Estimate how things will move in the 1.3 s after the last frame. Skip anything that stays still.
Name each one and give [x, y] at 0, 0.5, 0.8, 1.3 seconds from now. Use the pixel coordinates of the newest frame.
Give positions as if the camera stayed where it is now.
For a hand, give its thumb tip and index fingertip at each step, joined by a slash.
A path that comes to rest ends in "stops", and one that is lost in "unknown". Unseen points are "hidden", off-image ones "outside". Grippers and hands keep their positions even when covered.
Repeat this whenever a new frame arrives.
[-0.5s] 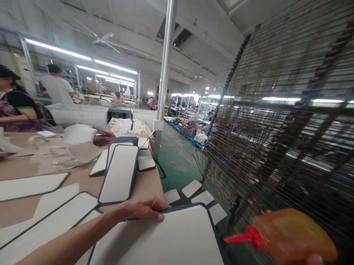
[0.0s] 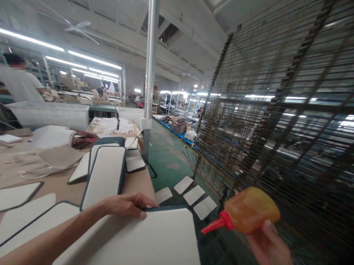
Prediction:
amber glue bottle with red nozzle: [248, 211] [228, 201] [225, 201] [225, 202]
large white panel with dark trim: [141, 241] [133, 231] [131, 228] [131, 225]
left hand: [148, 221]/[162, 219] [139, 211]/[153, 213] [136, 208]/[151, 208] [135, 207]/[148, 207]
right hand: [262, 214]/[256, 204] [238, 203]/[237, 188] [234, 204]/[234, 188] [236, 202]/[229, 188]

